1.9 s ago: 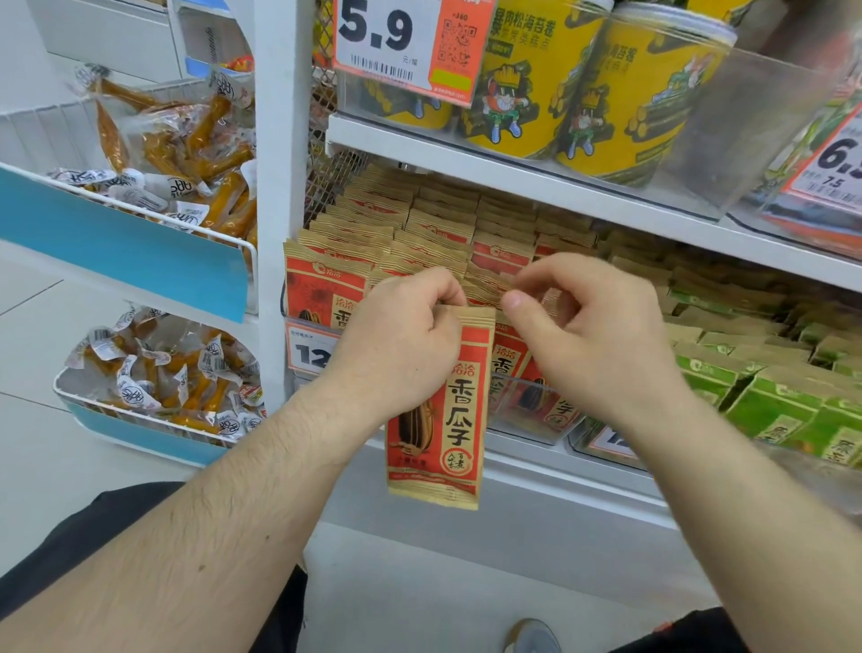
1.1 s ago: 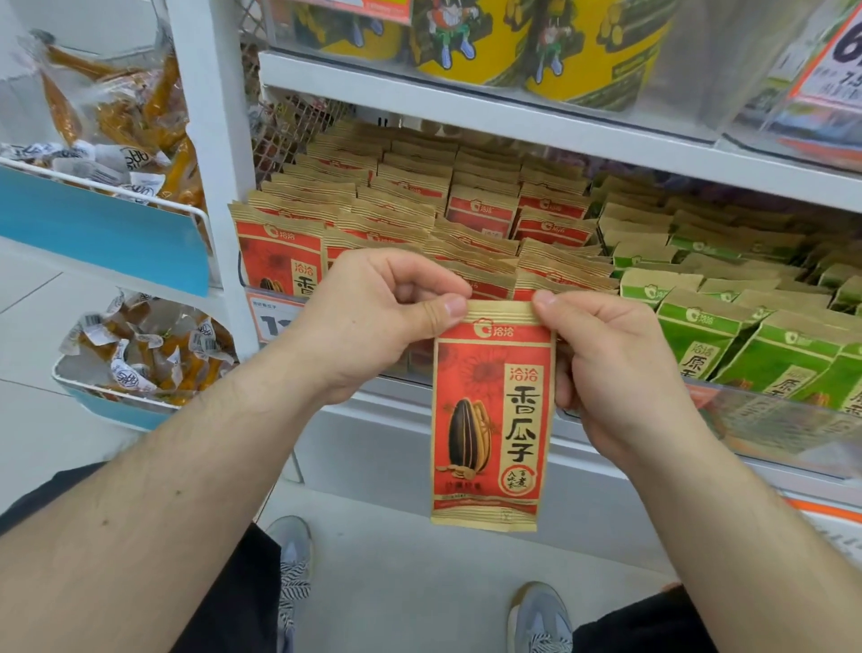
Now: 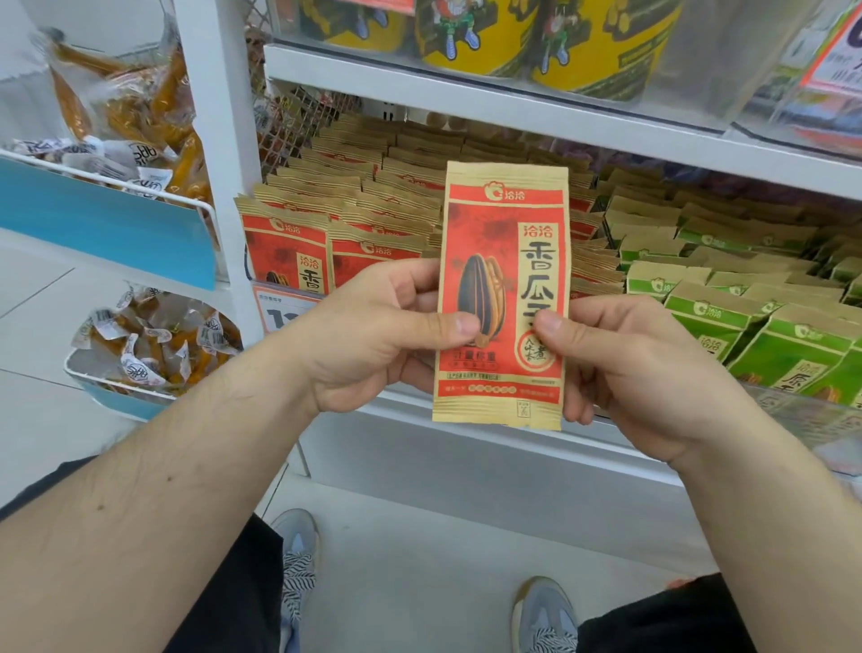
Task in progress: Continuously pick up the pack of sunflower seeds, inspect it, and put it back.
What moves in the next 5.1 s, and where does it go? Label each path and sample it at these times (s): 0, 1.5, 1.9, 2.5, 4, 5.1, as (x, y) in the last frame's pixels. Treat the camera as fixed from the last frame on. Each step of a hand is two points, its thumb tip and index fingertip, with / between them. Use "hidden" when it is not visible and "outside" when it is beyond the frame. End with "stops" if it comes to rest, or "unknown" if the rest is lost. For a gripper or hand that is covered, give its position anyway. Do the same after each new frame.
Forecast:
red sunflower seed pack: (502, 296) (498, 373) (494, 369) (495, 331) (478, 361) (564, 363)
left hand: (485, 341)/(499, 297) (487, 400)/(517, 359) (477, 314)/(494, 337) (471, 306)/(503, 303) (491, 360)/(493, 308) (441, 158)/(443, 171)
right hand: (533, 328)/(530, 368) (514, 305)/(502, 298) (546, 287)/(522, 335) (526, 313)/(500, 353) (506, 338)/(505, 328) (606, 317)/(578, 302)

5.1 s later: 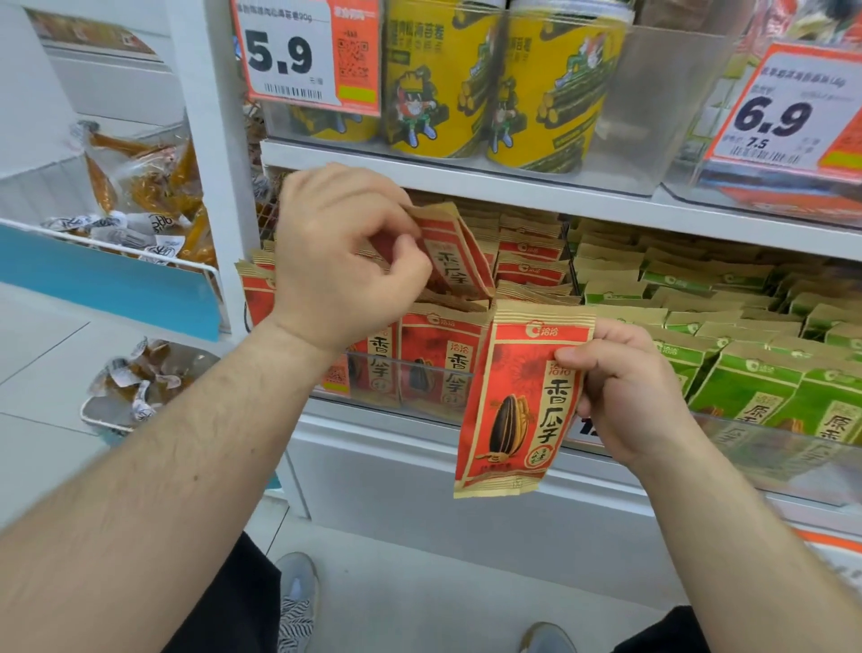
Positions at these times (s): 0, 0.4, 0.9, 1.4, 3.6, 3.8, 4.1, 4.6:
red sunflower seed pack: (523, 401) (603, 259) (453, 236) (438, 268) (421, 266) (425, 260) (410, 267) (429, 279)
red sunflower seed pack: (451, 253) (320, 301) (381, 455) (385, 446) (384, 457) (383, 453) (378, 433) (444, 434)
left hand: (401, 231)/(404, 240) (243, 187)/(255, 215) (431, 297)/(444, 256) (430, 296)/(438, 272) (428, 304)/(437, 271) (425, 303)/(436, 262) (413, 284)/(420, 265) (465, 324)/(455, 329)
right hand: (558, 359)/(533, 346) (667, 255)/(665, 251) (501, 216)/(492, 203) (465, 254)/(477, 243) (457, 283)/(447, 281) (459, 286)/(451, 286) (441, 264)/(425, 260) (486, 347)/(482, 376)

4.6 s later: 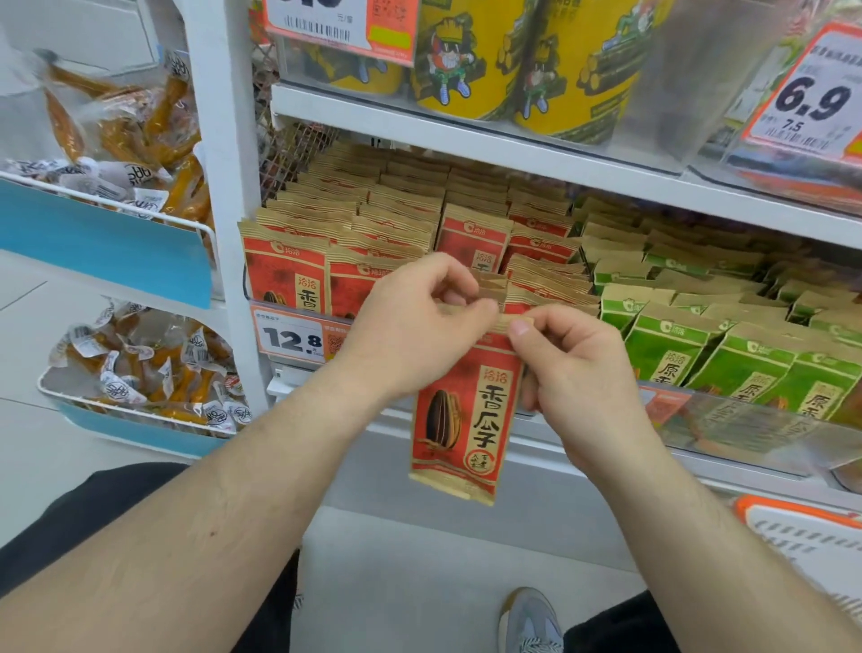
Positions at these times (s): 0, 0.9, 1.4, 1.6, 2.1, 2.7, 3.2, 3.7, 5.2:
red sunflower seed pack: (467, 408) (499, 428) (504, 365) (509, 347) (499, 326) (501, 294) (486, 372) (498, 375) (511, 283)
left hand: (492, 297)/(480, 302) (484, 342)/(502, 328) (478, 310)/(489, 312) (486, 327)/(500, 332) (470, 304)/(484, 314) (499, 306)/(499, 328) (495, 381)/(516, 360) (482, 355)/(499, 346) (495, 321)/(467, 280)
right hand: (510, 321)/(509, 350) (546, 313)/(540, 355) (525, 340)/(527, 382) (526, 330)/(528, 372) (540, 378)/(500, 387) (486, 370)/(493, 282) (527, 319)/(511, 321) (547, 306)/(534, 347) (485, 359)/(444, 374)

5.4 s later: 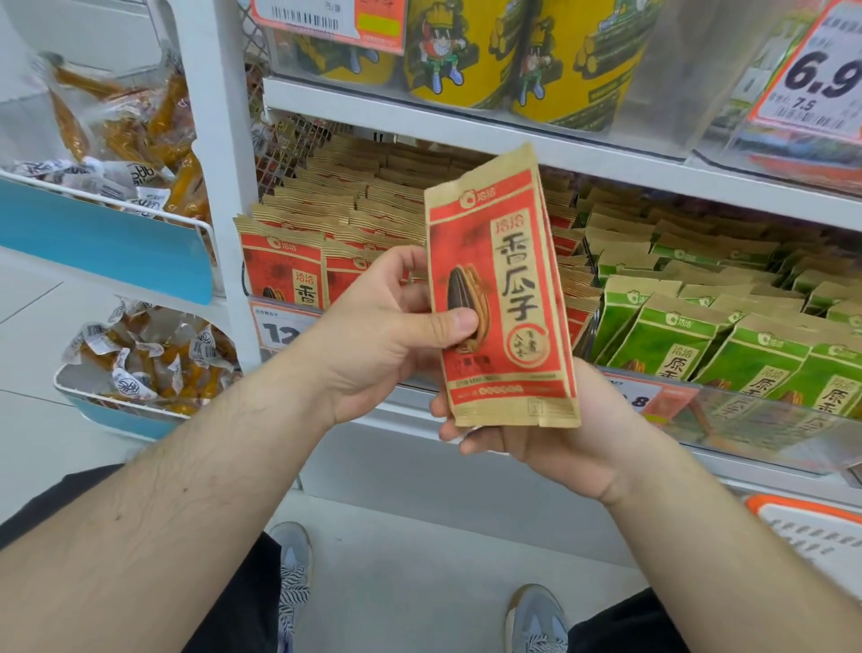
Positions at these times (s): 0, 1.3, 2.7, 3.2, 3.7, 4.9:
red sunflower seed pack: (501, 289) (571, 149) hidden hidden hidden (472, 245)
red sunflower seed pack: hidden hidden hidden hidden (381, 281) (480, 375)
left hand: (470, 326)/(453, 272) (468, 298)/(462, 265) unknown
right hand: (480, 351)/(436, 373) (611, 157)/(598, 175) unknown

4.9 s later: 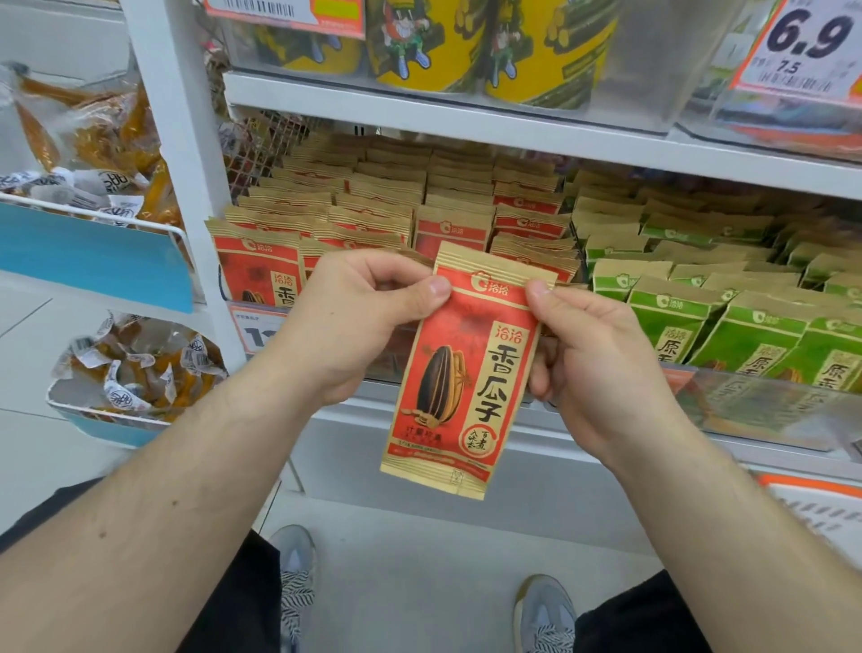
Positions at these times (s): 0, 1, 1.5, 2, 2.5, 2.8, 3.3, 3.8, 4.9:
red sunflower seed pack: (465, 370) (471, 303) (465, 289) (484, 305) (479, 381) (479, 372) (464, 321) (459, 306) (482, 314)
left hand: (446, 286)/(448, 295) (442, 274)/(456, 288) (435, 267)/(448, 279) (474, 286)/(466, 302) (482, 395)/(506, 363) (476, 379)/(499, 350) (449, 325)/(477, 298) (427, 266)/(481, 285) (470, 348)/(462, 298)
right hand: (525, 280)/(521, 330) (506, 328)/(494, 375) (491, 413)/(471, 361) (459, 353)/(459, 295) (512, 296)/(510, 305) (521, 300)/(519, 319) (498, 338)/(493, 370) (509, 313)/(485, 358) (513, 322)/(509, 326)

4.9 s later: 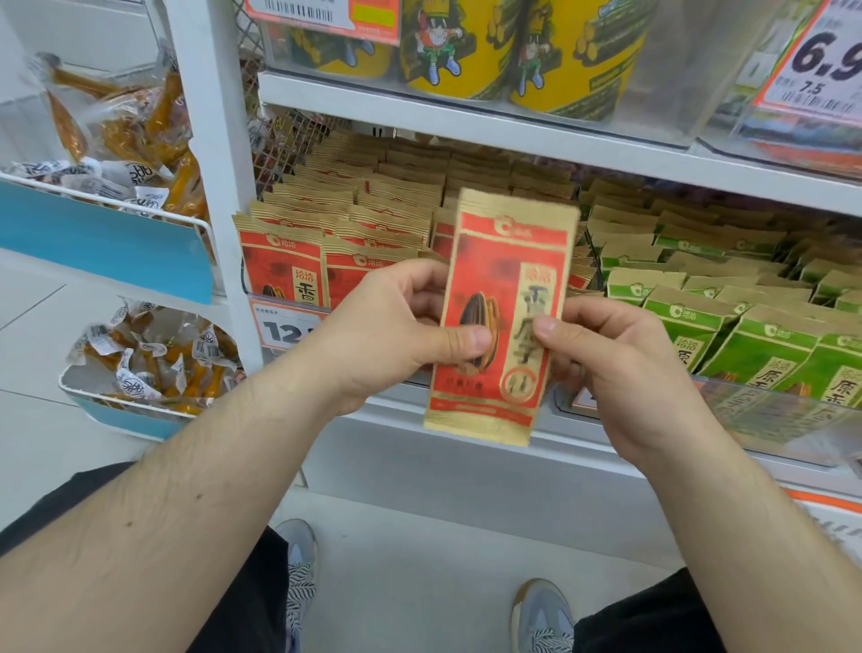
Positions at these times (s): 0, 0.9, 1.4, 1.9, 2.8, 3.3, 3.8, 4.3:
red sunflower seed pack: (501, 316) (725, 155) (518, 122) (464, 174) (458, 229) (445, 237) (430, 246) (455, 247)
red sunflower seed pack: hidden hidden hidden hidden hidden (470, 235) (331, 180) (394, 326)
left hand: (489, 350)/(482, 301) (464, 287)/(458, 268) (458, 281)/(465, 267) (461, 273)/(465, 265) (454, 266)/(459, 281) (447, 195)/(456, 195) (233, 120)/(230, 98) (380, 249)/(402, 231)
right hand: (532, 326)/(527, 329) (843, 129)/(786, 147) (558, 115)/(553, 140) (495, 160)/(490, 170) (480, 250)/(484, 230) unknown

